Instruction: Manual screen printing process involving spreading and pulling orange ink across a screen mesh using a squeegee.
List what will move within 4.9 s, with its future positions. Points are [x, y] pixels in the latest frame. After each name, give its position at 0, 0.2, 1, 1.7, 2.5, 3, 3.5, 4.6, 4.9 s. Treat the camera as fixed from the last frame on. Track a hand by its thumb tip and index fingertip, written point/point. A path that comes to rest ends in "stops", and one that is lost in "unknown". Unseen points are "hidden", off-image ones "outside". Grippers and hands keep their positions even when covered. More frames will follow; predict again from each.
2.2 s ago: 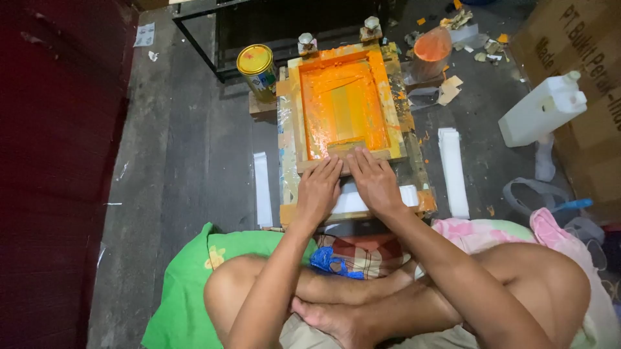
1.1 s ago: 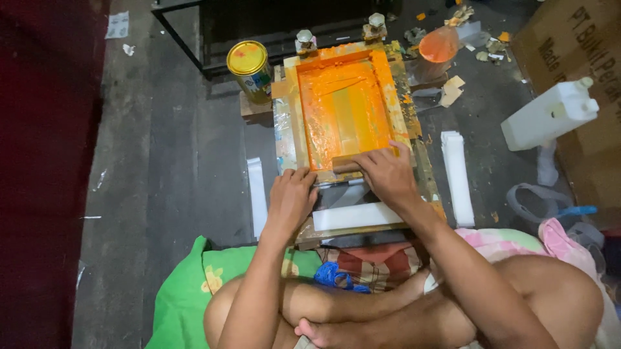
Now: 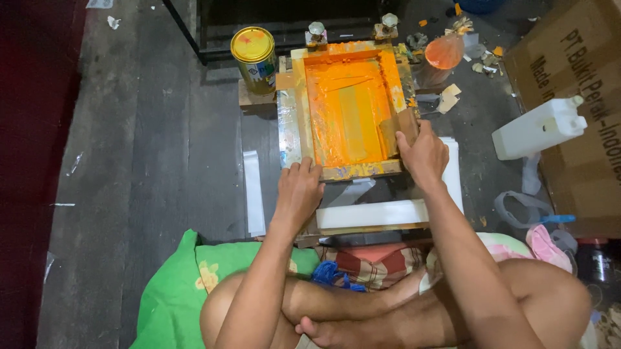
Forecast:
translucent white strip: [362, 180] [362, 180] [360, 180] [356, 203] [283, 226] [248, 191] [256, 196] [261, 199] [261, 199]
left hand: [321, 186]/[318, 170] [322, 186]/[318, 171] [323, 175]/[316, 162] [321, 180]/[316, 165] [251, 177]/[281, 174] [243, 200]/[245, 201] [243, 209]/[241, 202] [298, 185]/[293, 186] [346, 225]/[339, 217]
right hand: [401, 136]/[417, 127] [400, 136]/[417, 128] [370, 193]/[373, 191] [365, 236]/[372, 235] [293, 196]/[302, 192] [244, 156]/[242, 150] [259, 167]/[258, 169] [340, 208]/[328, 197] [403, 229]/[400, 220]

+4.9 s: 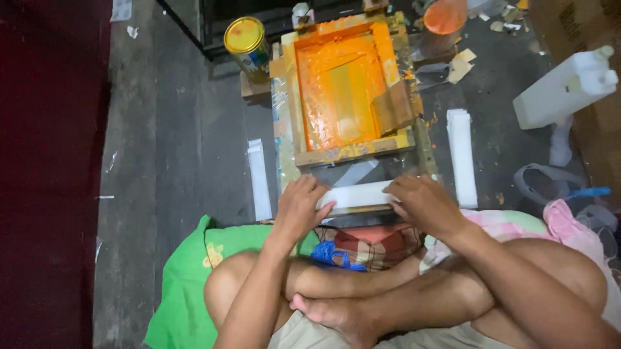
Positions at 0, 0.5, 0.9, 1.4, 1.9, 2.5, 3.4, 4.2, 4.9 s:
translucent white strip: [357, 195] [353, 195] [353, 196] [353, 195] [348, 168] [416, 156] [384, 189] [349, 179] [355, 165]
left hand: [334, 202]/[327, 195] [330, 209]/[325, 193] [330, 208]/[326, 196] [321, 195]/[320, 198] [304, 167]/[306, 167] [342, 204]/[341, 180] [348, 202]/[344, 168] [321, 151]/[319, 136] [326, 160]/[323, 143]
right hand: [395, 205]/[391, 196] [386, 208]/[379, 191] [386, 207]/[381, 191] [385, 206]/[379, 190] [401, 170]/[398, 167] [455, 176]/[449, 156] [427, 204]/[424, 197] [368, 202]/[359, 199] [361, 167]/[361, 172]

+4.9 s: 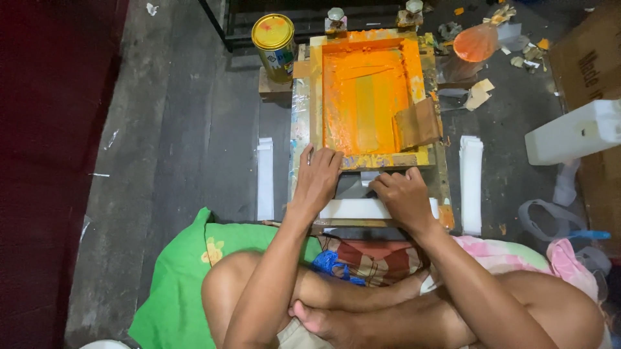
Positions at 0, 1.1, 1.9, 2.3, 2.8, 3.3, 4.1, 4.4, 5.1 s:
wooden squeegee: [418, 124] [418, 124] [418, 124] [414, 125] [402, 120] [367, 126] [365, 75] [365, 81] [366, 151]
left hand: [341, 169]/[341, 153] [341, 171]/[341, 154] [343, 173]/[336, 146] [338, 164]/[329, 145] [337, 162]/[330, 146] [357, 129]/[360, 101] [358, 71]/[359, 73] [358, 78]/[360, 78] [357, 159]/[354, 153]
right hand: [376, 181]/[375, 186] [378, 195]/[371, 177] [436, 151]/[437, 139] [415, 129]/[441, 107] [403, 133]/[408, 125] [378, 126]/[373, 118] [367, 74]/[366, 71] [373, 81]/[371, 84] [380, 162]/[376, 154]

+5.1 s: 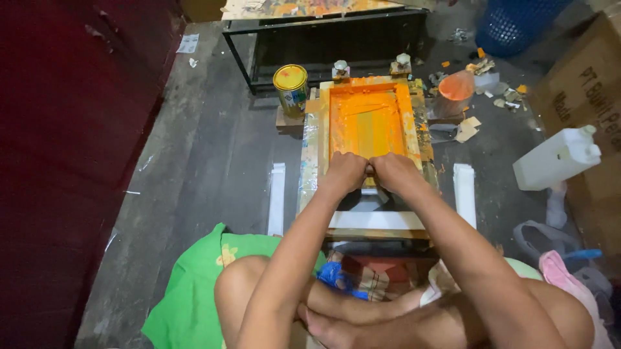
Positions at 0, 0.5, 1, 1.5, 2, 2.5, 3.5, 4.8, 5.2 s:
wooden squeegee: [370, 168] [370, 169] [370, 166] [370, 165] [371, 158] [369, 159] [370, 114] [371, 166] [373, 166]
left hand: [362, 176]/[359, 171] [368, 178]/[365, 176] [365, 174]/[368, 171] [366, 172]/[369, 165] [367, 175]/[370, 162] [368, 175]/[369, 162] [366, 112]/[366, 112] [363, 172]/[365, 168] [368, 176]/[368, 174]
right hand: [382, 176]/[379, 171] [378, 174]/[377, 173] [376, 175]/[373, 172] [377, 177]/[370, 167] [378, 177]/[372, 165] [373, 176]/[369, 164] [377, 117]/[375, 119] [384, 171]/[379, 168] [384, 176]/[378, 175]

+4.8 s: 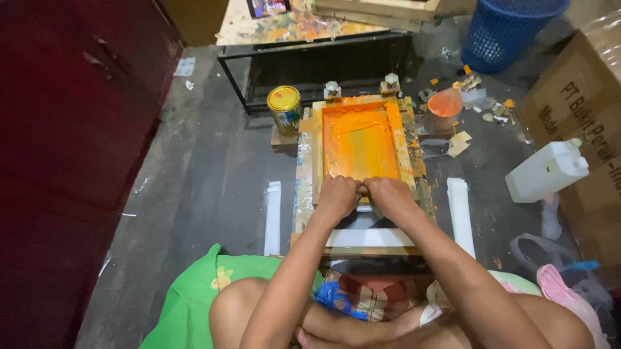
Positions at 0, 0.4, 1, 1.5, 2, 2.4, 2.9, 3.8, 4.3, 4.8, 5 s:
wooden squeegee: [363, 189] [365, 189] [363, 185] [363, 184] [362, 184] [362, 186] [365, 194] [357, 135] [359, 152] [362, 192] [362, 198]
left hand: [355, 195]/[357, 191] [359, 199]/[360, 198] [361, 198]/[363, 191] [359, 201]/[362, 189] [360, 204]/[362, 189] [357, 202]/[361, 186] [355, 196]/[363, 186] [348, 132]/[353, 125] [349, 152]/[354, 153] [350, 198]/[352, 196] [351, 201]/[353, 200]
right hand: [375, 194]/[371, 191] [375, 199]/[369, 198] [373, 205]/[364, 189] [371, 204]/[363, 188] [369, 203]/[362, 189] [370, 202]/[364, 188] [373, 204]/[367, 188] [365, 143]/[357, 129] [368, 156]/[368, 157] [376, 198]/[373, 198] [376, 205]/[371, 202]

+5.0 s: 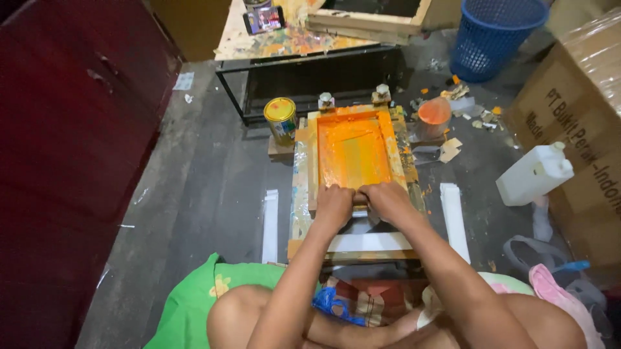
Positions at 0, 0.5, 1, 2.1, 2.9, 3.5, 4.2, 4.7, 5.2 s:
wooden squeegee: [358, 197] [358, 193] [357, 190] [357, 190] [356, 184] [350, 137] [355, 172] [359, 196] [358, 188]
left hand: [347, 201]/[350, 200] [351, 211]/[356, 194] [350, 223]/[354, 195] [353, 226]/[354, 195] [349, 191]/[353, 181] [347, 133]/[348, 131] [349, 178]/[350, 174] [351, 200]/[353, 198] [356, 215]/[356, 192]
right hand: [372, 203]/[366, 200] [374, 205]/[358, 194] [372, 213]/[360, 193] [369, 214]/[360, 194] [363, 186]/[354, 175] [353, 135]/[350, 130] [368, 176]/[364, 176] [369, 201]/[364, 199] [369, 207]/[358, 194]

